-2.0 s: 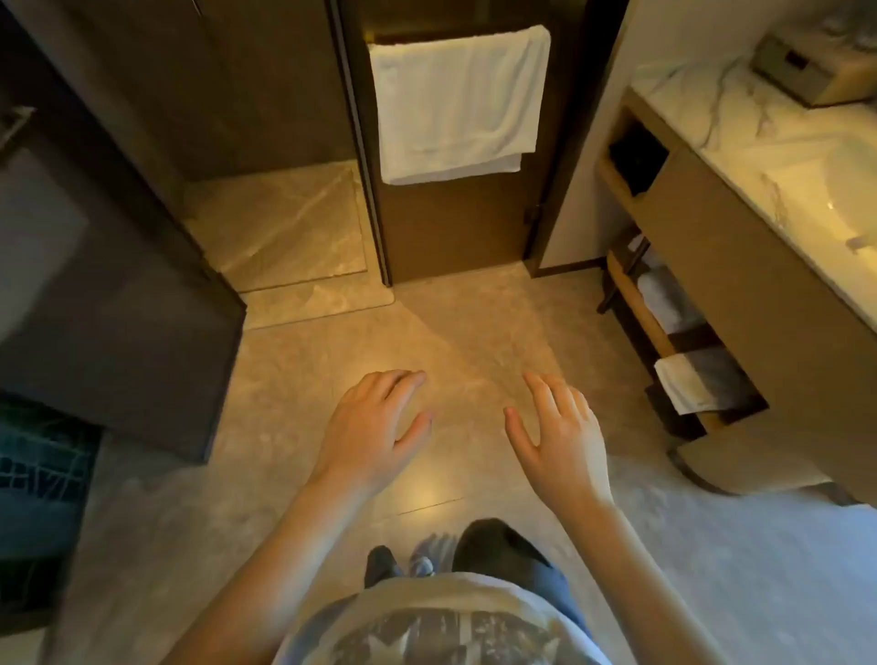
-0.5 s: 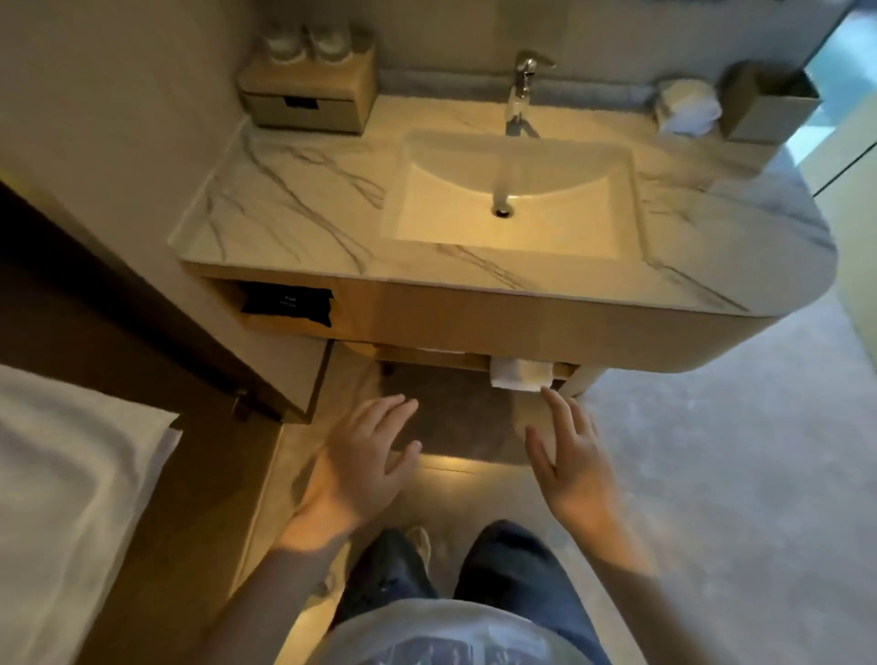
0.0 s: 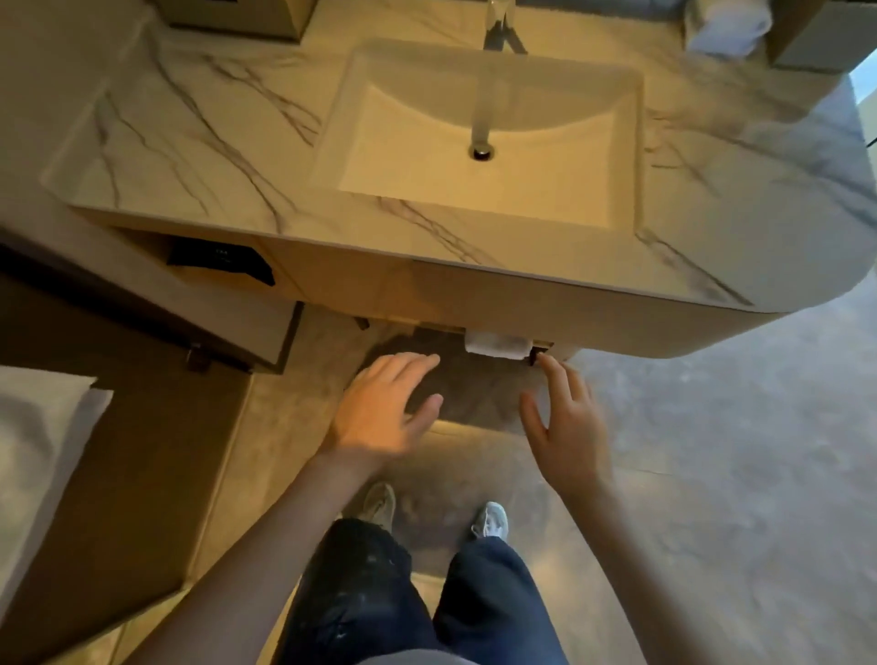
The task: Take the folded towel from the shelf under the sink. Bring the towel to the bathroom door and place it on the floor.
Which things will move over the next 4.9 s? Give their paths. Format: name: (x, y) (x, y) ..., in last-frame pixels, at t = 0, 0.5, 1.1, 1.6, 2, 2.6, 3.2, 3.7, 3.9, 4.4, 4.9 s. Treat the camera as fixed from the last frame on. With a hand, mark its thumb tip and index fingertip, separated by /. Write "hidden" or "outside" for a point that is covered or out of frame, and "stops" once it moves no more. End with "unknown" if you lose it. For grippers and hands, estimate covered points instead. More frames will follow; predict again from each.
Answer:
white towel: (497, 344) (497, 344) (497, 344) (497, 344) (497, 328) (479, 401) (538, 439) outside hidden hidden outside
left hand: (438, 391)/(436, 355) (498, 373)/(491, 354) (464, 375)/(462, 361) (474, 352)/(470, 334) (477, 338)/(476, 323) (456, 410)/(455, 389) (480, 465)/(466, 407) (655, 48)/outside unknown
right hand: (525, 393)/(540, 361) (529, 374)/(533, 356) (491, 377)/(498, 362) (510, 355)/(516, 343) (516, 342)/(518, 333) (499, 422)/(503, 401) (583, 489)/(588, 423) outside unknown

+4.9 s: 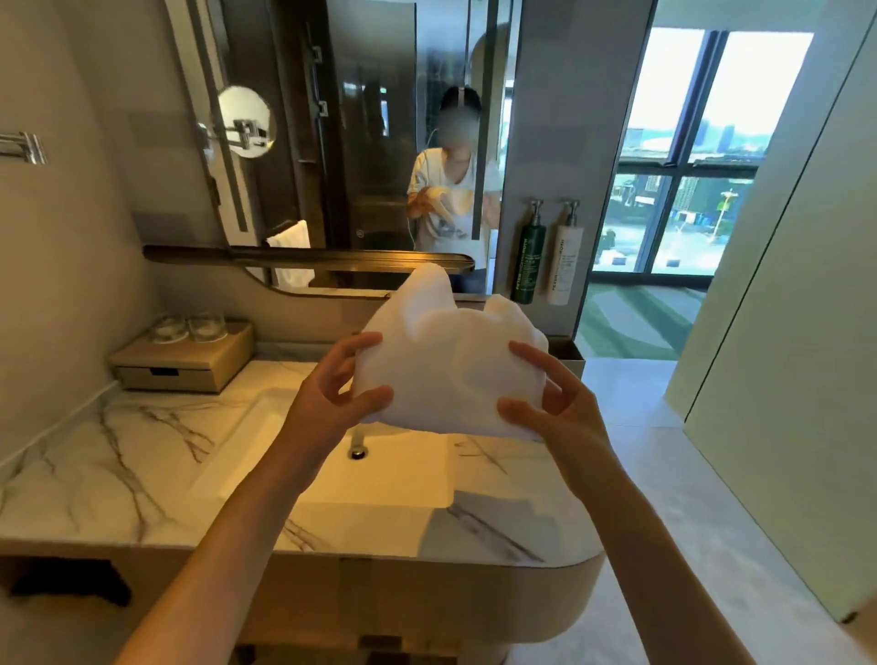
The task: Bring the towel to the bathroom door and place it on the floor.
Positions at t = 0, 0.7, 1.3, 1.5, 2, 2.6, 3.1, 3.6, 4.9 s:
white towel: (448, 363) (531, 470) outside hidden hidden hidden hidden hidden hidden
left hand: (394, 386)/(379, 336) (492, 551)/(442, 499) unknown
right hand: (497, 406)/(514, 348) (585, 485)/(566, 418) outside outside outside unknown

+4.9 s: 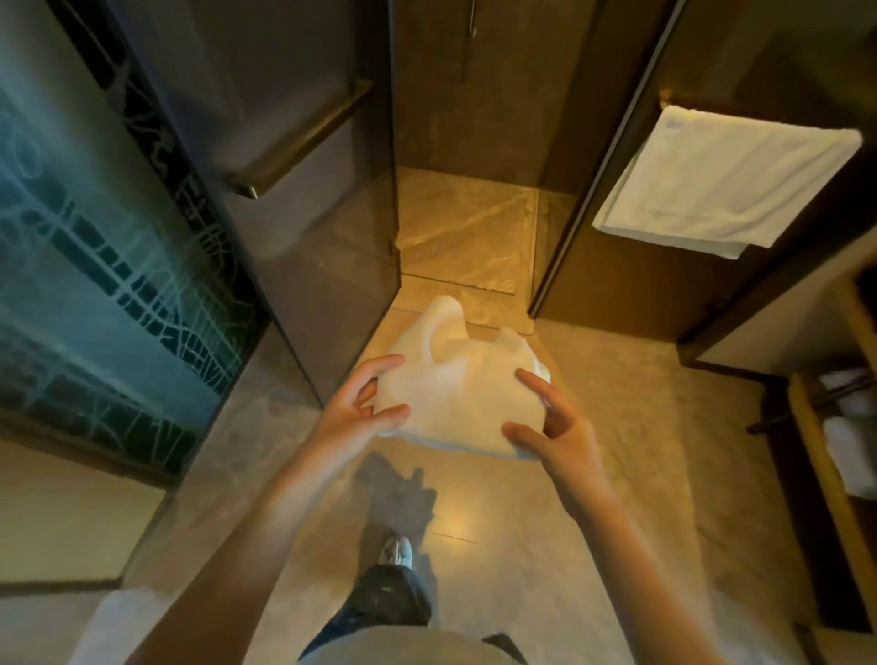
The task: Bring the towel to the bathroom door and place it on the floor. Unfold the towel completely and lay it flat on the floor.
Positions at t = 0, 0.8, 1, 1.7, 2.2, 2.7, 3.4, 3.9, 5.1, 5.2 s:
white towel: (462, 387) (505, 277) (493, 297) (474, 362) (473, 366) (473, 367) (472, 368) (470, 366) (451, 363) (449, 364)
left hand: (412, 414)/(404, 364) (476, 295)/(476, 267) (470, 308)/(469, 289) (459, 375)/(459, 363) (471, 368)/(472, 354) (470, 367)/(472, 355) (467, 379)/(470, 364) (478, 363)/(483, 352) (420, 353)/(426, 340) (413, 355)/(420, 343)
right hand: (505, 428)/(518, 374) (528, 299)/(535, 271) (510, 319)/(516, 296) (485, 382)/(487, 369) (474, 367)/(478, 355) (475, 369)/(477, 357) (486, 378)/(492, 374) (480, 375)/(490, 364) (467, 388)/(476, 364) (467, 388)/(476, 364)

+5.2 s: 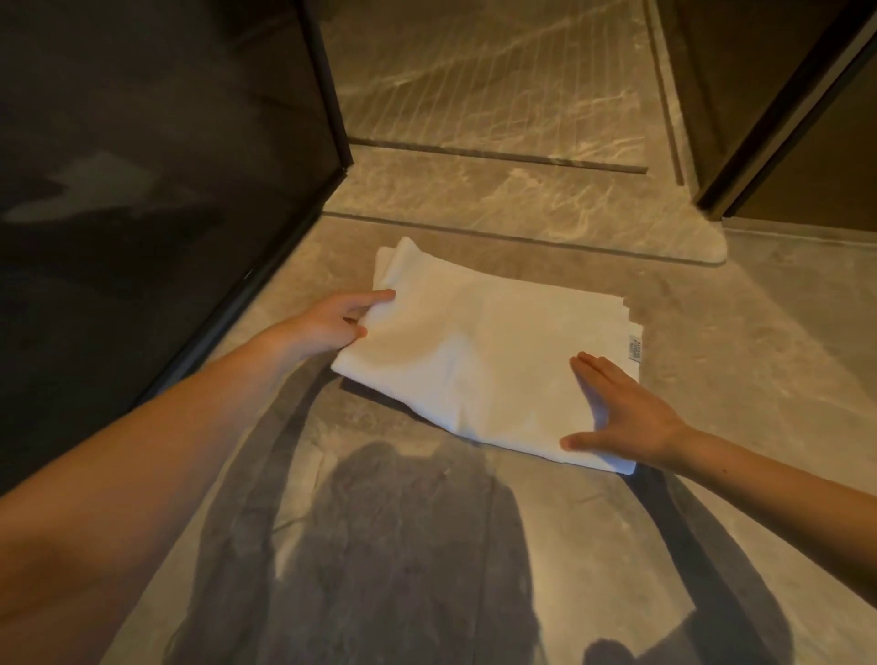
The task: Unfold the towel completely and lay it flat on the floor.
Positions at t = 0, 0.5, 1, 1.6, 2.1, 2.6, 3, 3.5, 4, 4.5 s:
white towel: (489, 358) (496, 360) (482, 361) (462, 377) (398, 348) (404, 349) (396, 351) (393, 353) (391, 355) (393, 371)
left hand: (369, 332)/(393, 292) (426, 321)/(433, 279) (477, 371)/(475, 334) (419, 396)/(438, 359) (383, 377)/(377, 339) (323, 414)/(325, 369) (289, 418)/(279, 392) (281, 406)/(279, 387) (293, 404)/(325, 376) (343, 414)/(381, 382)
right hand: (556, 440)/(574, 353) (555, 374)/(569, 325) (518, 366)/(526, 323) (466, 395)/(492, 347) (392, 370)/(416, 328) (387, 408)/(405, 354) (388, 408)/(405, 354) (387, 408)/(404, 353) (392, 392)/(403, 348) (389, 324)/(387, 281)

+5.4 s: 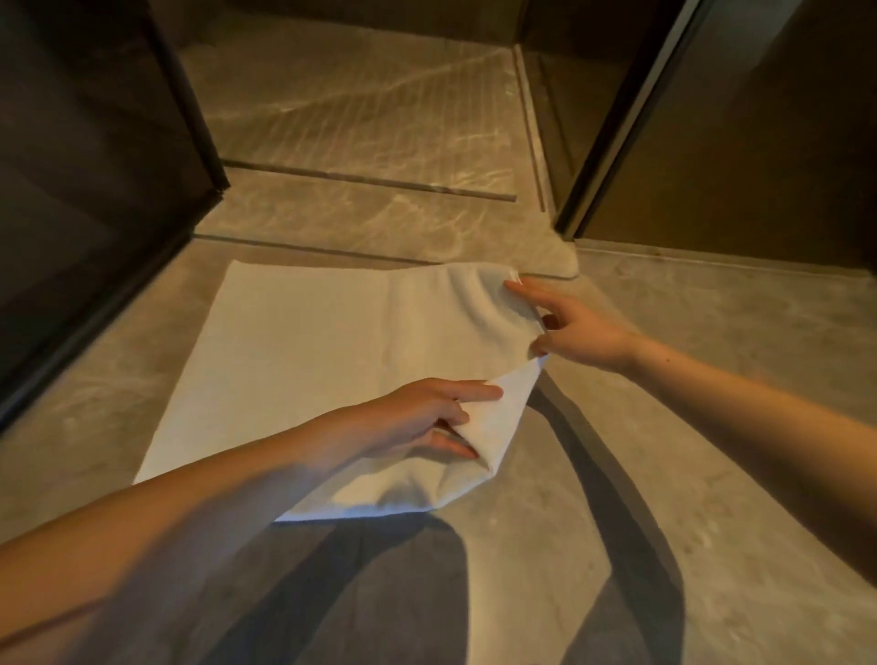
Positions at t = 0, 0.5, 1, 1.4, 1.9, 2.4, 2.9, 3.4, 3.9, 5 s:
white towel: (359, 387) (391, 393) (381, 402) (352, 445) (322, 436) (261, 419) (258, 419) (253, 420) (242, 422) (270, 425)
left hand: (465, 420)/(503, 397) (438, 373)/(457, 359) (390, 397)/(399, 361) (370, 456)/(367, 407) (257, 439)/(274, 398) (184, 431)/(197, 387) (104, 476)/(99, 424) (68, 490)/(77, 466) (71, 465)/(105, 415) (348, 413)/(382, 368)
right hand: (525, 349)/(504, 283) (524, 339)/(533, 306) (440, 393)/(451, 351) (403, 389)/(380, 345) (336, 411)/(345, 361) (268, 390)/(263, 341) (250, 458)/(246, 409) (249, 458)/(247, 408) (237, 443)/(233, 400) (403, 322)/(367, 261)

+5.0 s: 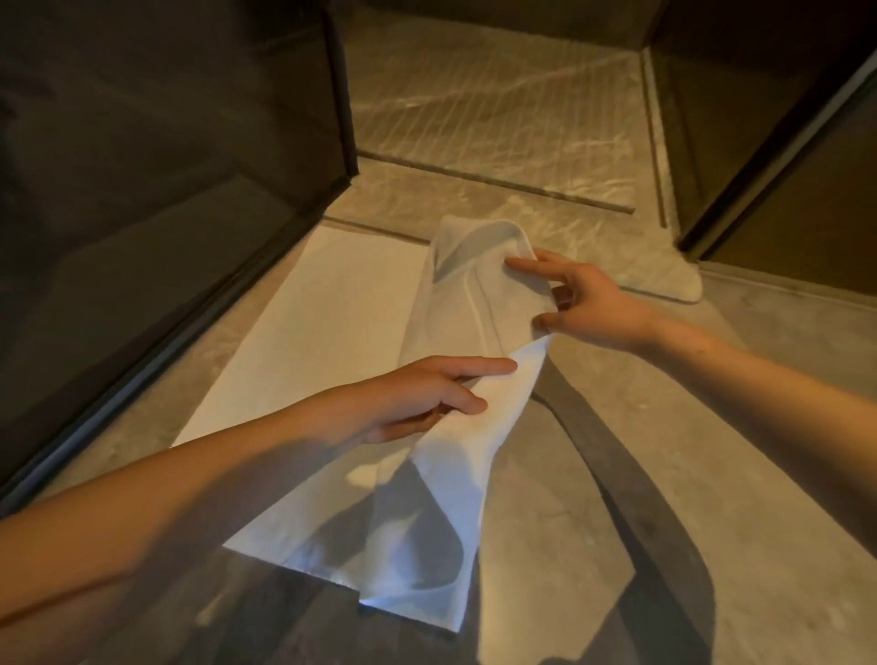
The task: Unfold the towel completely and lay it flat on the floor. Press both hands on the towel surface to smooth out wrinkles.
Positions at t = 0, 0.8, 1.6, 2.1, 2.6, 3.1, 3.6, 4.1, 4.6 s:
white towel: (391, 404) (513, 426) (491, 423) (488, 411) (523, 413) (486, 406) stops
left hand: (471, 406)/(510, 368) (752, 483)/(781, 445) (643, 466)/(668, 444) (570, 438)/(577, 400) (570, 440)/(574, 404) (532, 393)/(539, 355) (517, 385)/(523, 349) (516, 382)/(522, 346) (400, 346)/(402, 311)
right hand: (530, 326)/(503, 261) (785, 398)/(755, 338) (739, 421)/(755, 374) (582, 444)/(593, 406) (720, 518)/(748, 489) (593, 414)/(614, 385) (532, 394)/(549, 362) (601, 395)/(622, 367) (431, 332)/(447, 302)

